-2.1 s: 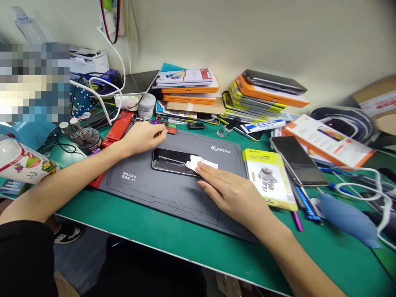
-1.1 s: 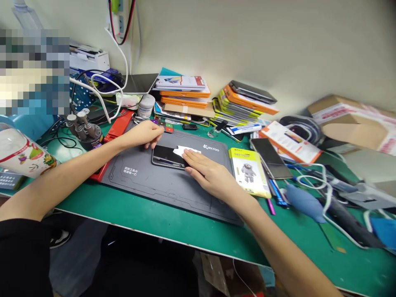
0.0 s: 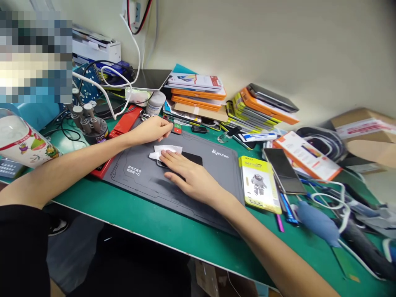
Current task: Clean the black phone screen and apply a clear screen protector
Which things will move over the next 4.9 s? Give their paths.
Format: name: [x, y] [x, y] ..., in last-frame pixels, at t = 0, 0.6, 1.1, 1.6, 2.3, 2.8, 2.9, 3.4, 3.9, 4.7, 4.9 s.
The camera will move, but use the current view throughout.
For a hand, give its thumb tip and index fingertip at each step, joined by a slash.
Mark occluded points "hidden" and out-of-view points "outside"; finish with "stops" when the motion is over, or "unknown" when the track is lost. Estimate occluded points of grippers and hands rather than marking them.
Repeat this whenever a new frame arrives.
white cleaning wipe: [166, 153] [167, 150] [187, 153] [189, 153] [185, 153] [178, 150] [178, 150] [176, 152] [194, 151] [197, 152] [197, 152]
left hand: [170, 127]/[164, 138] [168, 126]/[162, 136] [169, 126]/[159, 132] [167, 125]/[159, 134] [168, 126]/[159, 130] [169, 127]/[159, 131] [168, 127]/[158, 131] [168, 128]/[158, 132] [171, 134]/[166, 138] [167, 131]/[163, 136] [167, 132]/[163, 135]
right hand: [164, 175]/[155, 157] [160, 173]/[156, 154] [178, 179]/[176, 160] [171, 182]/[174, 161] [166, 186]/[175, 160] [170, 176]/[170, 159] [169, 176]/[170, 158] [169, 175]/[168, 159] [195, 160]/[190, 158] [194, 171]/[191, 158] [191, 179]/[190, 161]

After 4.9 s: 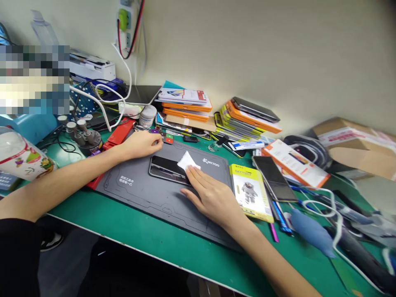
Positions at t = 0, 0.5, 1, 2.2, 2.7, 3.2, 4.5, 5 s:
white cleaning wipe: [188, 163] [187, 164] [185, 162] [185, 172] [176, 165] [160, 153] [181, 163] [188, 167]
left hand: [160, 143]/[157, 146] [162, 146]/[159, 150] [161, 145]/[159, 148] [161, 145]/[159, 148] [160, 144]/[158, 146] [160, 135]/[157, 138] [159, 133]/[158, 137] [160, 137]/[156, 142]
right hand: [183, 189]/[182, 171] [184, 190]/[183, 170] [174, 185]/[177, 165] [178, 206]/[178, 175] [164, 196]/[167, 170] [143, 181]/[149, 158] [174, 187]/[171, 165] [182, 196]/[182, 177]

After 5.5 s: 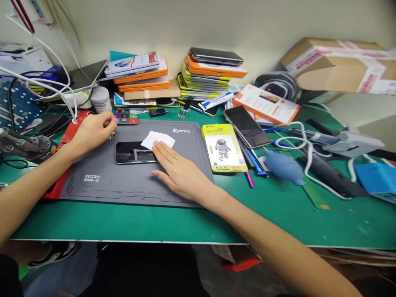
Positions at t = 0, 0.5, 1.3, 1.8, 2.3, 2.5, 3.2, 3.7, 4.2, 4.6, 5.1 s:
smartphone with black screen: [139, 153] [139, 153] [143, 143] [141, 133] [144, 146] [144, 151] [145, 158] stops
white cleaning wipe: [158, 141] [159, 142] [169, 147] [175, 153] hidden hidden hidden hidden [183, 145] stops
left hand: [114, 124]/[112, 130] [125, 134]/[124, 135] [132, 149]/[137, 141] [128, 131]/[128, 127] [133, 157]/[133, 146] [131, 169]/[136, 157] [130, 159]/[136, 149] [120, 162]/[131, 157] [120, 167]/[131, 157] stops
right hand: [150, 174]/[149, 150] [159, 162]/[153, 149] [177, 148]/[167, 148] [180, 142]/[175, 137] [164, 154]/[162, 136] [160, 160]/[158, 138] [160, 169]/[157, 145] [159, 169]/[156, 149] [161, 169]/[157, 151] stops

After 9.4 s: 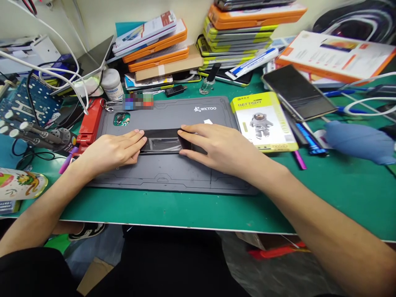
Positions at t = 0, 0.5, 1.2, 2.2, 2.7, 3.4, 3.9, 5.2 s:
left hand: [135, 150]/[148, 142] [135, 146]/[147, 140] [144, 151]/[143, 121] [144, 154]/[143, 121] [144, 154]/[144, 123] stops
right hand: [182, 149]/[176, 134] [184, 143]/[176, 132] [182, 146]/[177, 127] [182, 148]/[177, 126] [181, 149]/[179, 126] [181, 150]/[177, 127] stops

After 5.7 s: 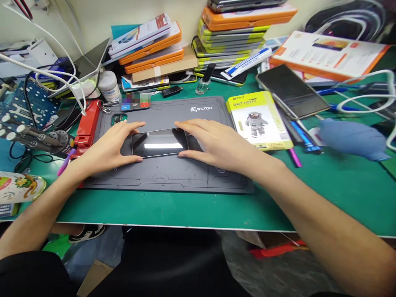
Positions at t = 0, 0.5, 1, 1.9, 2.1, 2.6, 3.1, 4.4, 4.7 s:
smartphone with black screen: [160, 143] [160, 142] [158, 143] [156, 146] [158, 146] [154, 148] [154, 147] [147, 149] [155, 147]
white cleaning wipe: hidden hidden [206, 137] [179, 143] [174, 135] [167, 142] [163, 138] [152, 134] [154, 150]
left hand: [142, 158]/[145, 125] [141, 157]/[150, 128] [140, 157]/[146, 127] [141, 159]/[145, 128] [142, 160]/[146, 130] [141, 162]/[146, 132] [141, 160]/[144, 130] [142, 162]/[144, 129] [133, 136]/[138, 122]
right hand: [179, 152]/[173, 125] [180, 154]/[172, 118] [199, 138]/[201, 136] [183, 148]/[173, 142] [181, 146]/[169, 137] [174, 163]/[166, 141] [167, 163]/[161, 136] [144, 158]/[148, 134] [145, 187]/[146, 150]

